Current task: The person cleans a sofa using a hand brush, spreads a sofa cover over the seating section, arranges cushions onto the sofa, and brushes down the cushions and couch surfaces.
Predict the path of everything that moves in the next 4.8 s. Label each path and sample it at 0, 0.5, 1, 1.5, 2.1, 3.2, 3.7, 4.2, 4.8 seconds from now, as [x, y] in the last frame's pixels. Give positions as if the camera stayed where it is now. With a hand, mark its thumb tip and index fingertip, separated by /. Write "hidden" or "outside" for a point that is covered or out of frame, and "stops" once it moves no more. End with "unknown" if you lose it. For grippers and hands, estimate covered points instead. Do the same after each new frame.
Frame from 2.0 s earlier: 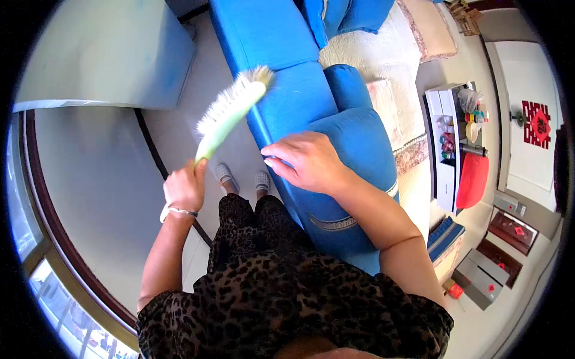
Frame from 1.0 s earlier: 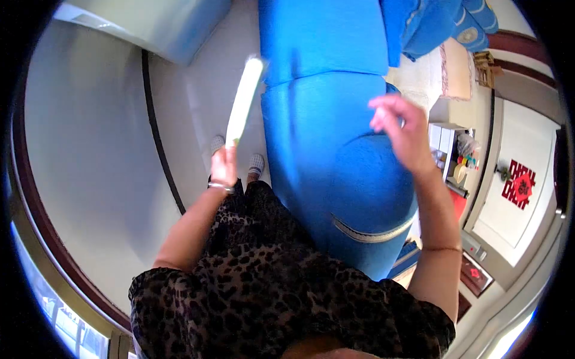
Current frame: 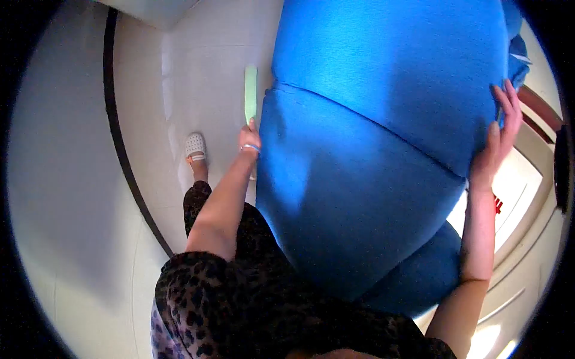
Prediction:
light green hand brush: [251, 99] [388, 138] [269, 77] [330, 56] [328, 51] [443, 38] [303, 24] outside outside
left hand: [251, 117]/[252, 130] [354, 172]/[346, 163] [274, 101]/[273, 112] [317, 119]/[319, 129] [320, 83]/[314, 88] [412, 61]/[402, 53] [303, 40]/[297, 55] outside/[424, 5] outside
right hand: [496, 119]/[496, 87] [522, 149]/[514, 92] [515, 138]/[503, 80] [518, 146]/[510, 88] [519, 145]/[510, 88] [524, 120]/[516, 85] [518, 114]/[509, 83] [518, 94]/[511, 67] [501, 53]/[497, 38]

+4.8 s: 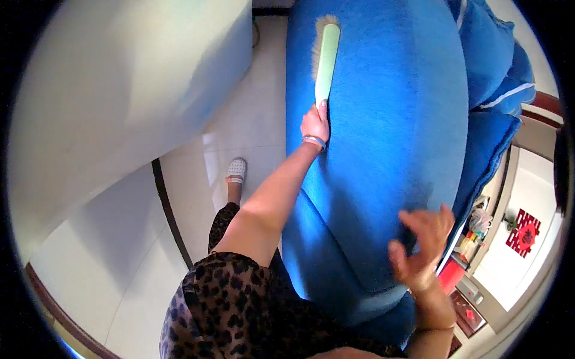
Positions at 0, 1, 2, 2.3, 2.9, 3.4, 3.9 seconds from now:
light green hand brush: [325, 67] [345, 19] [304, 84] outside outside [302, 112] [283, 175]
left hand: [323, 101]/[322, 107] [344, 63]/[349, 83] [305, 100]/[303, 108] [374, 8]/[370, 19] [336, 10]/[332, 21] [304, 123]/[300, 125] [282, 200]/[278, 192]
right hand: [389, 246]/[405, 218] outside [435, 6]/outside [437, 10]/[441, 0] [430, 11]/[433, 2] [418, 22]/[423, 7] [431, 40]/[436, 27]

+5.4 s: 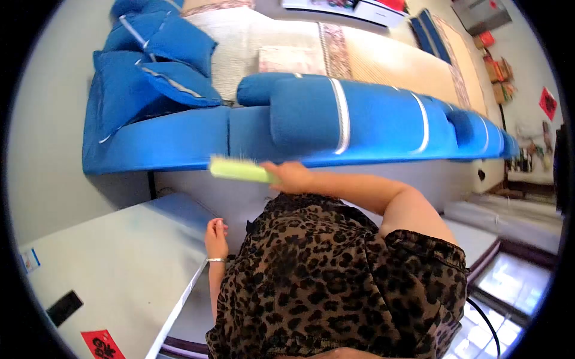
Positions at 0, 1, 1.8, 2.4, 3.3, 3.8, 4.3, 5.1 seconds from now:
light green hand brush: [244, 171] [452, 197] [470, 192] [492, 176] [495, 190] [496, 182] [498, 181] [498, 168]
left hand: [219, 221]/[222, 221] [453, 170]/[448, 169] [496, 181]/[493, 178] [493, 156]/[499, 150] [496, 159]/[500, 152] [497, 163]/[498, 160] [504, 159]/[506, 159] [506, 154]/[507, 151]
right hand: [275, 186]/[265, 166] [442, 208]/[448, 210] [465, 200]/[459, 200] [488, 192]/[483, 193] [491, 193]/[487, 196] [495, 188]/[490, 192] [495, 186]/[490, 189] [498, 179]/[494, 183]

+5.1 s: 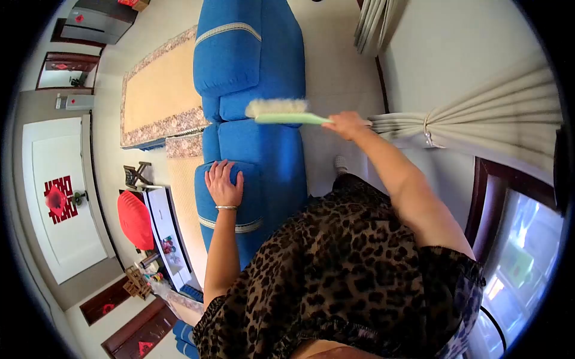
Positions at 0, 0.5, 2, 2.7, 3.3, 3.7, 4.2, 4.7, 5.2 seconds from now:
light green hand brush: [292, 117] [329, 76] outside outside outside outside outside outside outside
left hand: [239, 173]/[232, 164] [239, 170]/[231, 161] [244, 43]/[237, 29] [247, 10]/outside [246, 10]/outside [247, 10]/outside outside outside outside
right hand: [322, 127]/[333, 126] [347, 103]/[356, 111] [310, 10]/[317, 17] outside outside outside outside outside outside

